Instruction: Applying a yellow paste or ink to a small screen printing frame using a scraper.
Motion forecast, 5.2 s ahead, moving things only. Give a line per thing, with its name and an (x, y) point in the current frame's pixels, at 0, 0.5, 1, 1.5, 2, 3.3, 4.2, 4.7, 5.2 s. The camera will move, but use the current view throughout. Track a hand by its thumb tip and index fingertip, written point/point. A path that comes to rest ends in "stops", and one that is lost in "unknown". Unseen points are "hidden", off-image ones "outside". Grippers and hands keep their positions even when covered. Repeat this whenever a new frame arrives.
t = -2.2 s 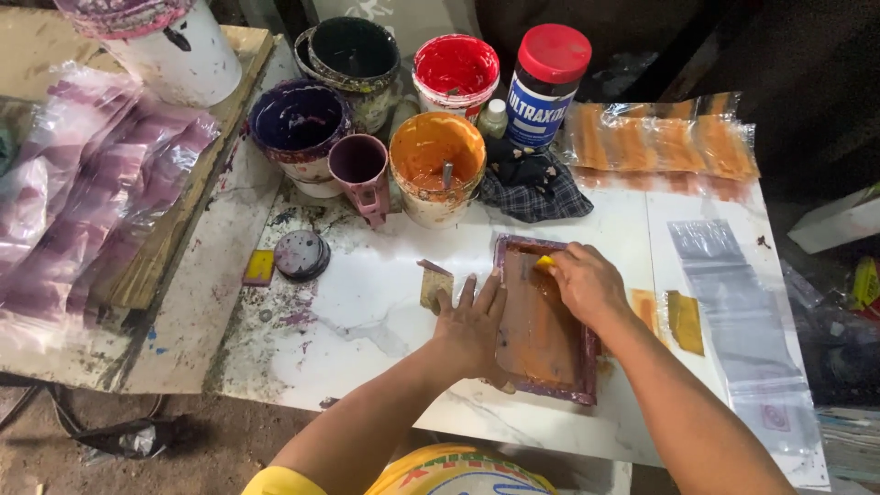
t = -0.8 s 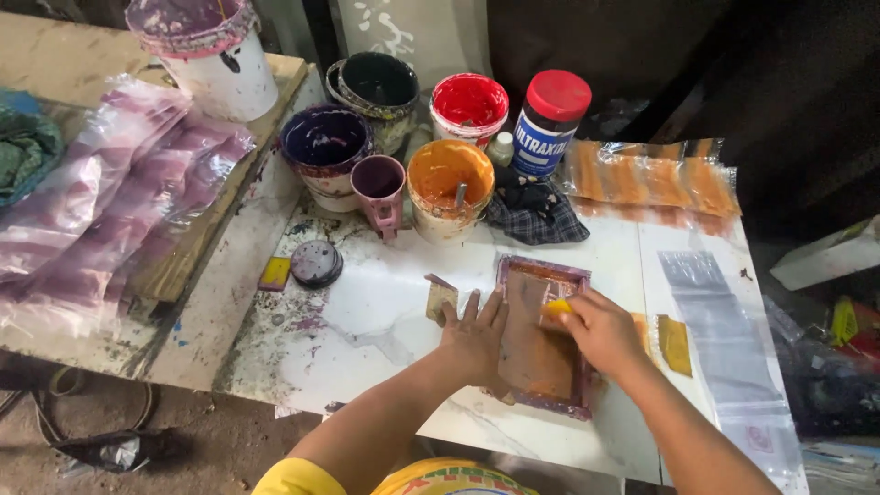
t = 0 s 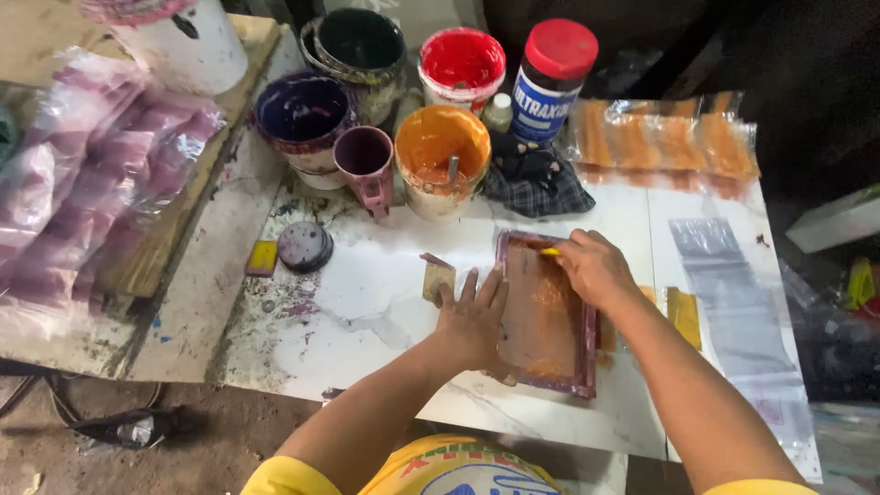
small yellow scraper: (551, 253) (545, 355) (547, 274) (549, 257) (539, 275) (539, 263) (539, 283) (527, 344) (546, 264)
right hand: (559, 257)/(559, 258) (559, 368)/(555, 363) (555, 281)/(557, 277) (555, 263)/(556, 261) (544, 280)/(548, 284) (551, 268)/(546, 264) (543, 288)/(548, 291) (528, 355)/(533, 355) (554, 272)/(556, 272)

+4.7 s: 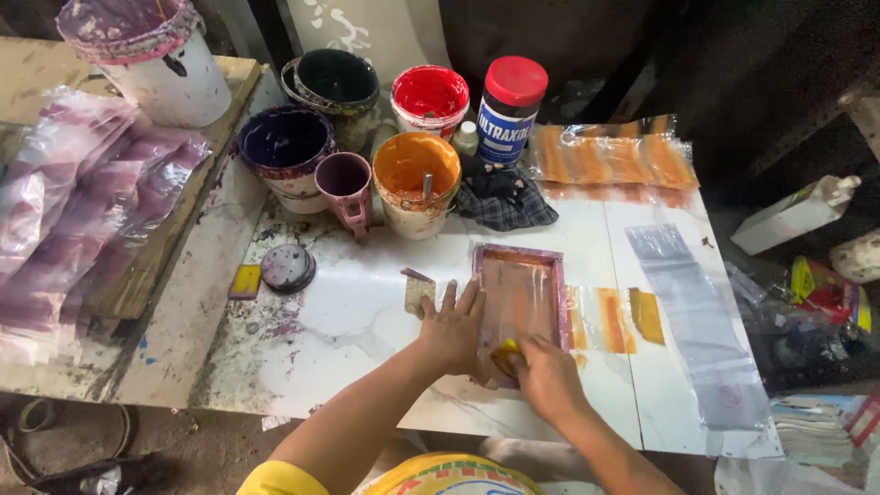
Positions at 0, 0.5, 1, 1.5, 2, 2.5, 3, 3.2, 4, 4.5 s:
small yellow scraper: (507, 349) (520, 273) (516, 261) (518, 331) (505, 329) (514, 273) (524, 260) (528, 261) (520, 338) (517, 280)
right hand: (509, 359)/(514, 359) (527, 279)/(529, 279) (526, 262)/(525, 264) (528, 334)/(525, 334) (507, 335)/(504, 336) (522, 280)/(523, 279) (536, 261)/(531, 265) (538, 264)/(536, 268) (531, 347)/(528, 331) (526, 288)/(527, 286)

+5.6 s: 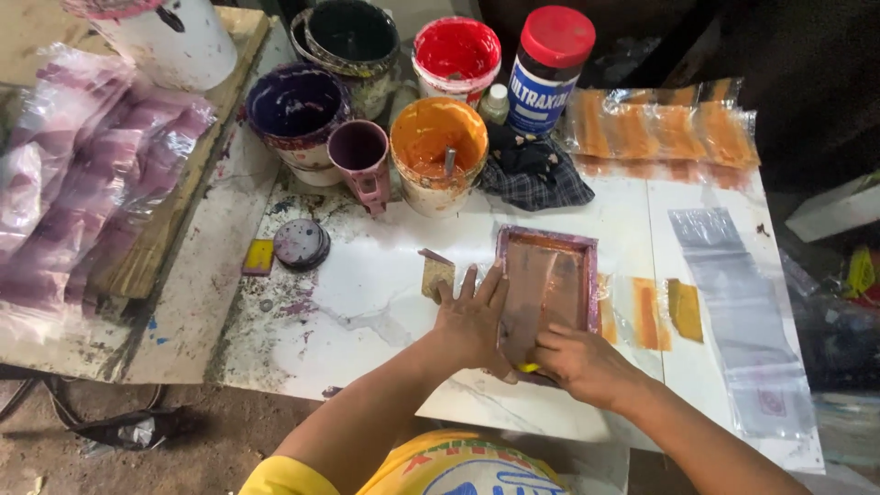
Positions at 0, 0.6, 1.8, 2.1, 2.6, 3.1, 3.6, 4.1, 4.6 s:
small yellow scraper: (529, 367) (542, 269) (536, 354) (541, 295) (559, 260) (554, 257) (543, 263) (547, 252) (537, 273)
left hand: (516, 384)/(506, 279) (510, 378)/(506, 284) (514, 387)/(505, 280) (512, 379)/(505, 285) (513, 377)/(504, 282) (511, 370)/(500, 277) (512, 373)/(503, 279) (510, 366)/(488, 287) (515, 369)/(499, 301)
right hand: (546, 362)/(536, 365) (545, 277)/(552, 273) (547, 362)/(547, 362) (537, 309)/(536, 305) (567, 266)/(567, 256) (560, 264)/(564, 261) (547, 270)/(548, 263) (553, 260)/(553, 251) (545, 278)/(543, 284)

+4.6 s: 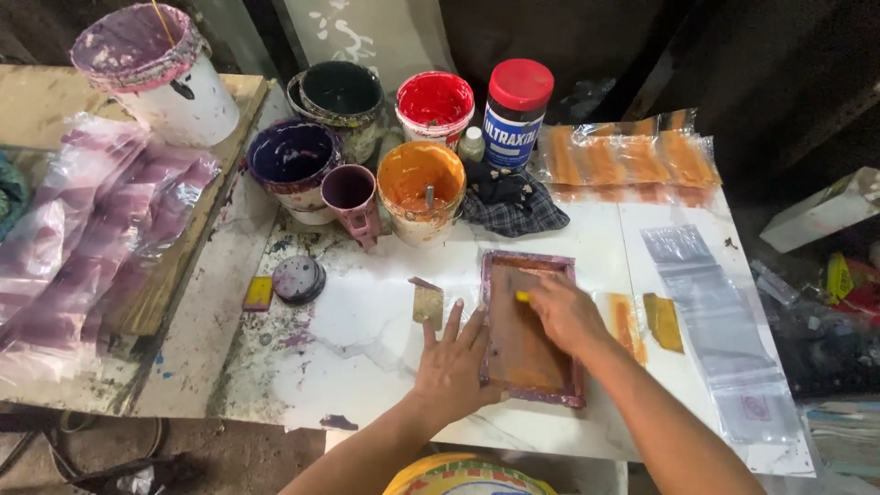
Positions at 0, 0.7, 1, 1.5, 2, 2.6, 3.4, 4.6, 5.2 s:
small yellow scraper: (523, 296) (530, 390) (530, 390) (530, 390) (502, 387) (466, 388) (406, 409) (451, 406) (474, 394)
small purple-edged screen printing frame: (531, 327) (527, 327) (529, 327) (527, 328) (507, 319) (462, 322) (397, 341) (448, 335) (474, 328)
left hand: (507, 389)/(488, 324) (495, 333)/(476, 326) (485, 325)/(474, 332) (482, 325)/(473, 327) (464, 321)/(450, 316) (412, 330)/(400, 332) (358, 365)/(341, 361) (401, 346)/(392, 345) (429, 333)/(418, 334)
right hand: (532, 300)/(530, 306) (641, 353)/(642, 330) (632, 317)/(636, 318) (635, 316)/(643, 325) (631, 315)/(641, 320) (634, 317)/(640, 323) (645, 340)/(642, 318) (534, 389)/(536, 363) (533, 408)/(531, 387)

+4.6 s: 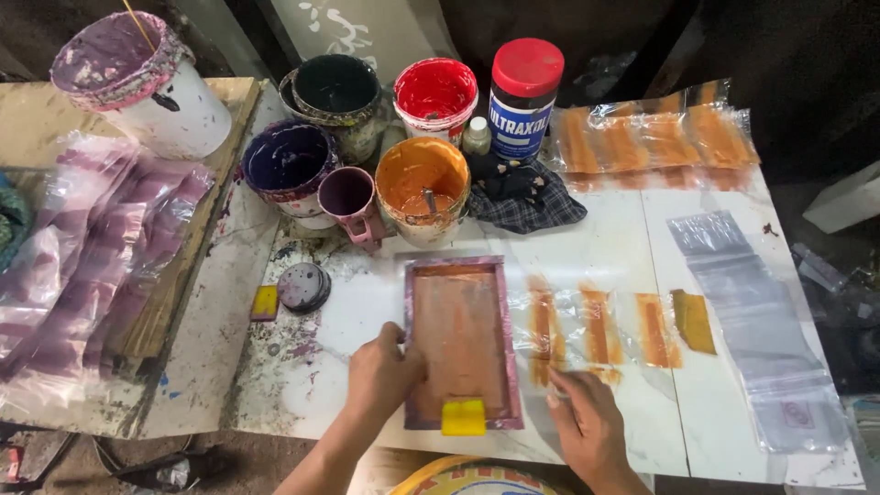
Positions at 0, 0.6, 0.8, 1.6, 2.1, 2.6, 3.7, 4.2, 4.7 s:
small yellow scraper: (463, 417) (489, 400) (489, 399) (492, 396) stops
small purple-edged screen printing frame: (459, 341) (488, 331) stops
left hand: (410, 355)/(403, 352) (441, 338)/(430, 339) (439, 340)/(428, 339) (444, 336)/(431, 337) stops
right hand: (552, 399)/(553, 370) (551, 417)/(549, 393) (548, 417)/(549, 392) stops

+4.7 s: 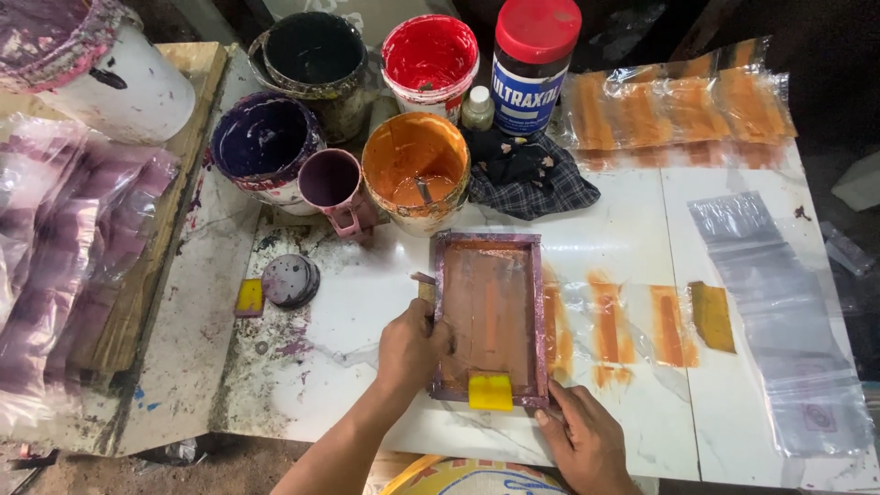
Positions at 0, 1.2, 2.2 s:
left hand: (440, 326)/(429, 325) (439, 325)/(428, 326) (423, 353)/(416, 322)

